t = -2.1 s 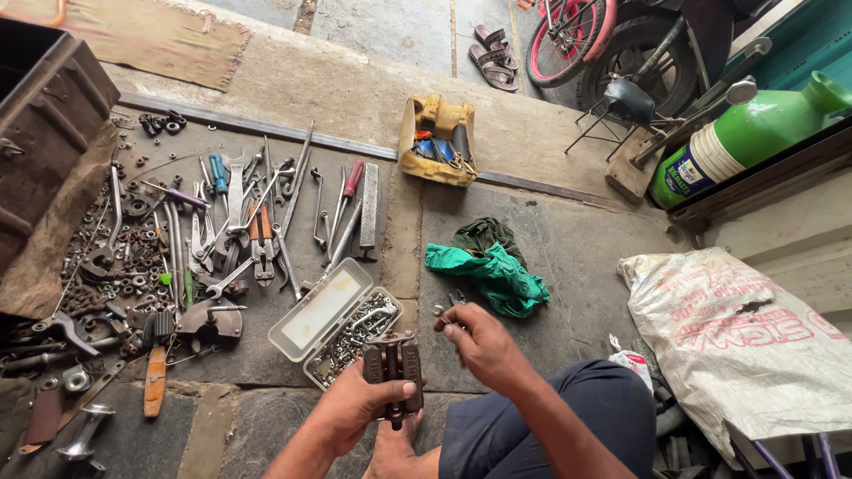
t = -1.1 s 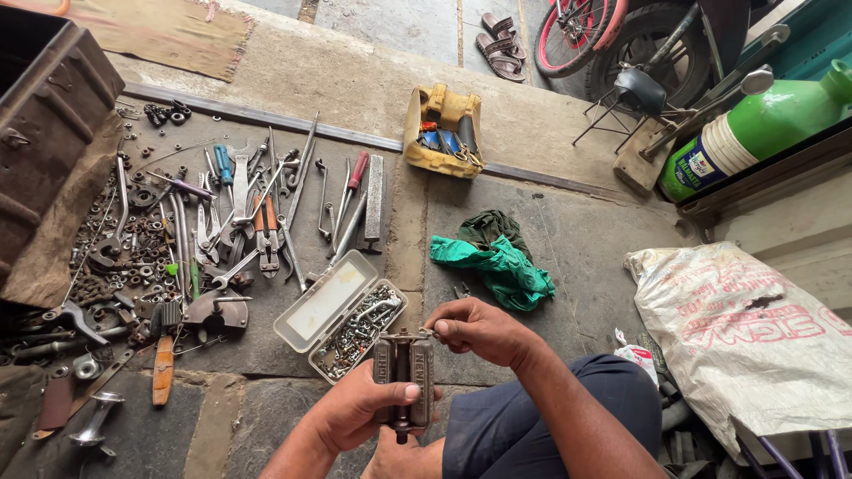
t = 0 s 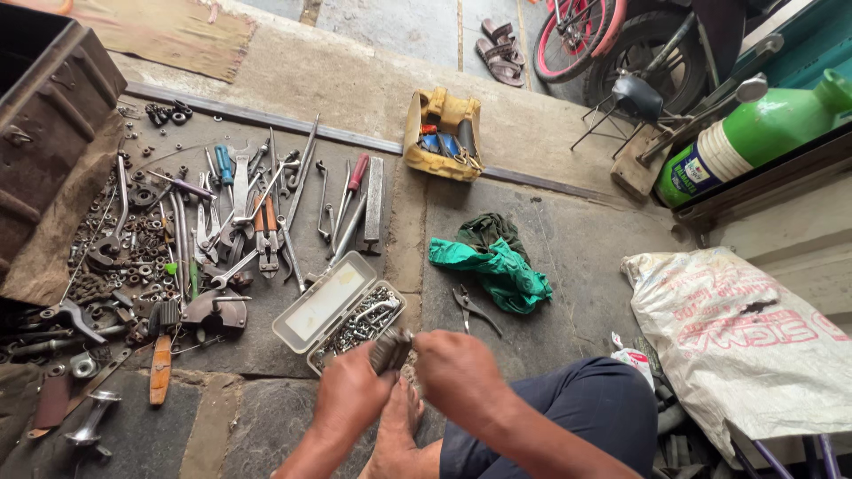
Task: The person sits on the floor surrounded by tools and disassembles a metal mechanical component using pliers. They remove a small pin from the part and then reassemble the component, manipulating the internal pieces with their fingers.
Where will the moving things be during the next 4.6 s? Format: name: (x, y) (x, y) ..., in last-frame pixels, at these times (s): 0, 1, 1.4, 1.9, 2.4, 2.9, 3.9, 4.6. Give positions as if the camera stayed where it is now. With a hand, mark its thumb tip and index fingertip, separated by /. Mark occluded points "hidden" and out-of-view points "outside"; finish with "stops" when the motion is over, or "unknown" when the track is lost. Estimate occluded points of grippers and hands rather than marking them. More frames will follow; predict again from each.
metal bicycle pedal: (390, 353) (391, 373) (391, 372) (377, 350) (398, 350) (399, 369) (403, 403) (341, 364)
small steel wrench: hidden (417, 326) (410, 325) (417, 328) (424, 331) (430, 333) hidden (455, 337)
left hand: (396, 371)/(384, 362) (401, 386)/(419, 364) (402, 382)/(414, 370) (384, 361)/(370, 344) (409, 374)/(369, 319) (396, 368)/(401, 357) (394, 386)/(426, 363) (276, 330)/(382, 313)
right hand: (421, 360)/(421, 352) (447, 328)/(433, 320) (439, 339)/(417, 323) (422, 349)/(419, 339) (403, 355)/(406, 333) (413, 352)/(406, 344) (413, 399)/(390, 370) (426, 338)/(415, 337)

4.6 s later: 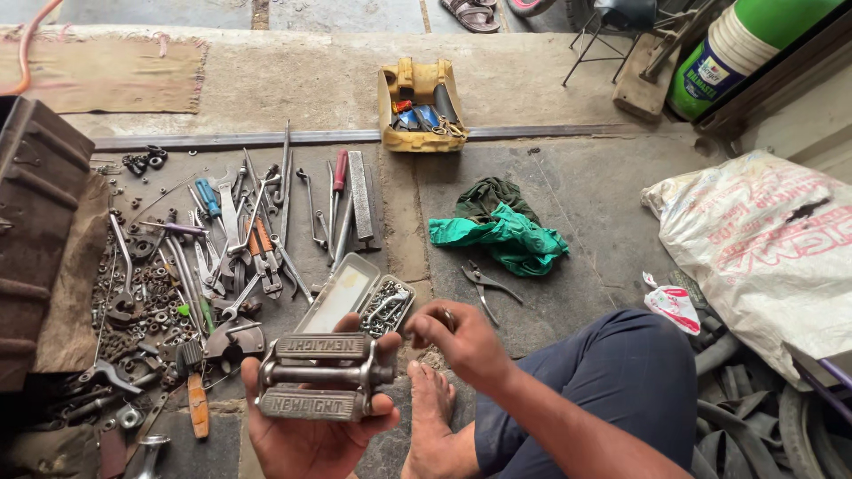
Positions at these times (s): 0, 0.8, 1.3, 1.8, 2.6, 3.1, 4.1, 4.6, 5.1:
metal bicycle pedal: (319, 378) (316, 365) (344, 367) (364, 361) (392, 373) (399, 380) (383, 373) (385, 367) (379, 355)
small steel wrench: (447, 319) (427, 356) (442, 328) (427, 337) (425, 340) (420, 344) (397, 382) (414, 366) (418, 368)
left hand: (244, 360)/(355, 316) (262, 361)/(339, 332) (263, 383)/(342, 309) (397, 380)/(340, 315) (419, 408)/(376, 326) (429, 406)/(393, 342) (416, 391)/(382, 337) (412, 395)/(381, 338) (406, 373)/(361, 325)
right hand: (415, 327)/(406, 328) (371, 355)/(371, 338) (405, 343)/(393, 330) (396, 352)/(390, 346) (398, 349)/(392, 342) (416, 357)/(417, 350) (408, 372)/(406, 359) (426, 360)/(423, 335) (424, 378)/(429, 368)

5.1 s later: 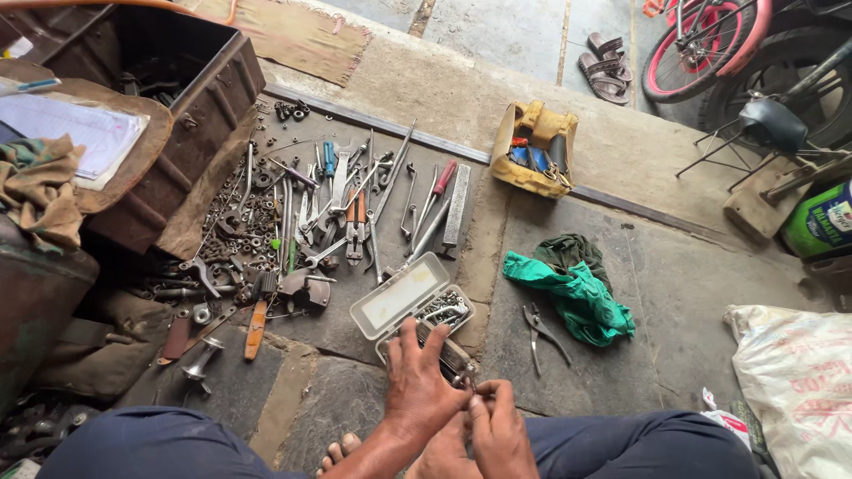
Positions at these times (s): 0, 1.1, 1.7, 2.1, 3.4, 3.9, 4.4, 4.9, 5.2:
metal bicycle pedal: (450, 359) (452, 372) (456, 373) (457, 361) (459, 374) (419, 347) (424, 352) (433, 341) (421, 332)
small steel wrench: (471, 387) (491, 381) (484, 398) (474, 402) (508, 371) (489, 373) (477, 374) (465, 375) (456, 376)
left hand: (468, 386)/(443, 325) (472, 405)/(459, 340) (481, 414)/(470, 341) (481, 390)/(462, 330) (469, 371)/(468, 358) (429, 336)/(432, 333) (436, 342)/(432, 336) (437, 332)/(456, 330) (431, 326)/(442, 318)
right hand: (475, 399)/(481, 391) (506, 358)/(510, 360) (497, 403)/(504, 416) (481, 406)/(467, 437) (479, 383)/(478, 349) (499, 389)/(495, 377) (481, 381)/(477, 371) (472, 377)/(448, 380) (460, 361)/(441, 378)

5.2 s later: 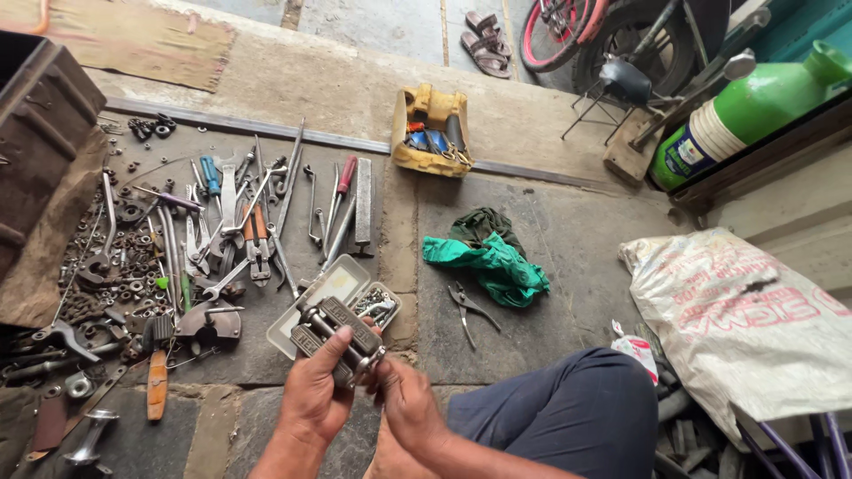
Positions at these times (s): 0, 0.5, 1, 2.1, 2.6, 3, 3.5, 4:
metal bicycle pedal: (338, 339) (338, 335) (319, 335) (322, 336) (327, 341) (327, 340) (335, 337) (324, 338)
small steel wrench: (384, 374) (373, 378) (381, 426) (372, 351) (352, 365) (350, 364) (375, 367) (389, 362)
left hand: (347, 330)/(359, 320) (352, 331)/(344, 311) (338, 331)/(326, 314) (330, 325)/(330, 322) (338, 328)/(336, 323) (341, 327)/(334, 321) (339, 328)/(355, 318) (335, 326)/(335, 319)
right hand: (383, 358)/(370, 379) (361, 405)/(368, 390) (414, 338)/(410, 329) (379, 363)/(376, 357) (394, 360)/(379, 353) (388, 356)/(383, 347) (382, 366)/(382, 366) (405, 372)/(398, 361)

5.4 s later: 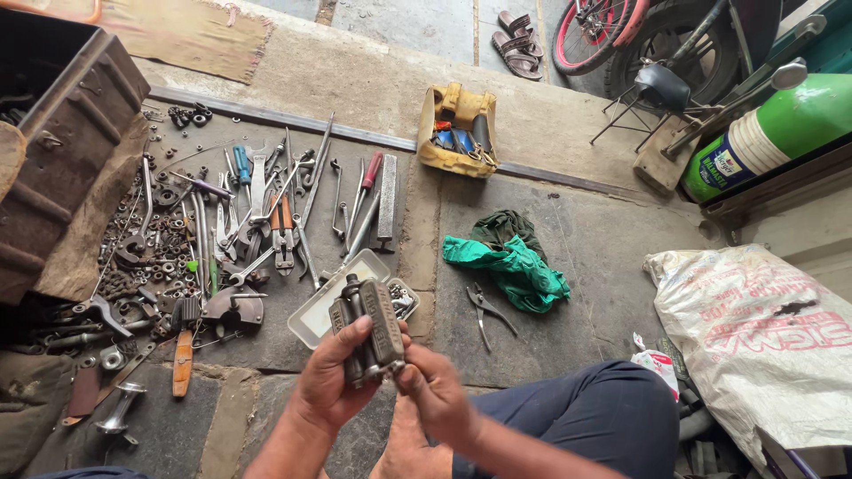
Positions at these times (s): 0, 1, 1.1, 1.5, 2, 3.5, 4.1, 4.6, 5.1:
metal bicycle pedal: (367, 331) (348, 332) (350, 333) (361, 332) (359, 327) (389, 339) (388, 334) (389, 341) (385, 335)
small steel wrench: (398, 369) (395, 370) (395, 370) (394, 370) (392, 358) (430, 329) (424, 326) (423, 331) (428, 337)
left hand: (363, 320)/(391, 318) (364, 326)/(354, 323) (364, 328)/(353, 323) (371, 327)/(367, 311) (356, 315)/(377, 311) (381, 334)/(381, 326) (368, 327)/(363, 327) (375, 334)/(376, 332) (356, 313)/(359, 310)
right hand: (403, 373)/(393, 376) (407, 370)/(415, 356) (406, 368)/(416, 360) (406, 372)/(428, 366) (395, 364)/(402, 366) (401, 338)/(398, 330) (407, 331)/(398, 325) (405, 335)/(397, 337) (411, 336)/(401, 340)

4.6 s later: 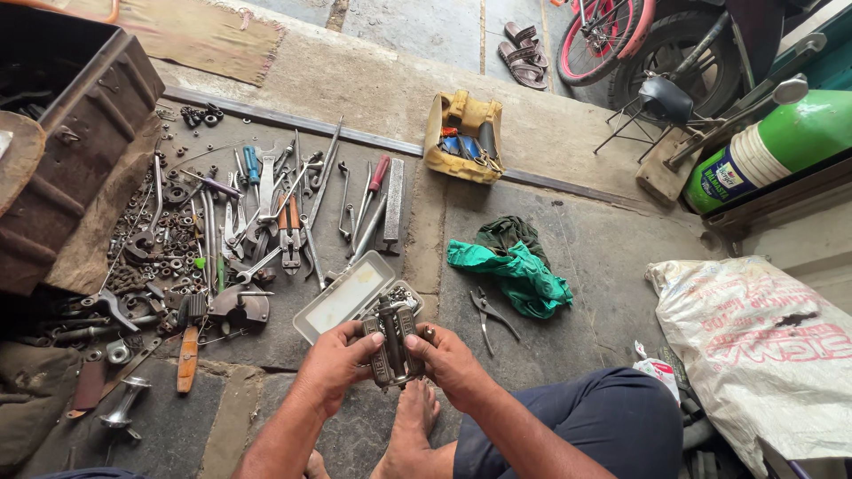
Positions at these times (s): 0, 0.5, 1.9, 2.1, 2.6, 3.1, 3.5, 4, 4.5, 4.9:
metal bicycle pedal: (394, 343) (390, 337) (409, 345) (409, 351) (420, 357) (419, 364) (421, 361) (411, 367) (408, 371) (411, 378)
small steel wrench: (427, 334) (432, 341) (488, 342) (465, 353) (446, 371) (449, 372) (448, 372) (452, 361) (448, 360) (441, 363)
left hand: (379, 336)/(380, 334) (361, 314)/(365, 312) (358, 313)/(367, 345) (365, 314)/(371, 348) (409, 359)/(403, 335) (422, 384)/(419, 355) (414, 380)/(425, 348) (398, 347)/(367, 303) (429, 384)/(422, 346) (424, 402)/(424, 357)
right hand: (410, 338)/(402, 340) (416, 339)/(405, 343) (474, 332)/(452, 316) (441, 354)/(429, 339) (415, 379)/(413, 361) (416, 379)/(411, 359) (413, 380)/(409, 360) (421, 366)/(420, 371) (441, 369)/(442, 367) (454, 370)/(448, 361)

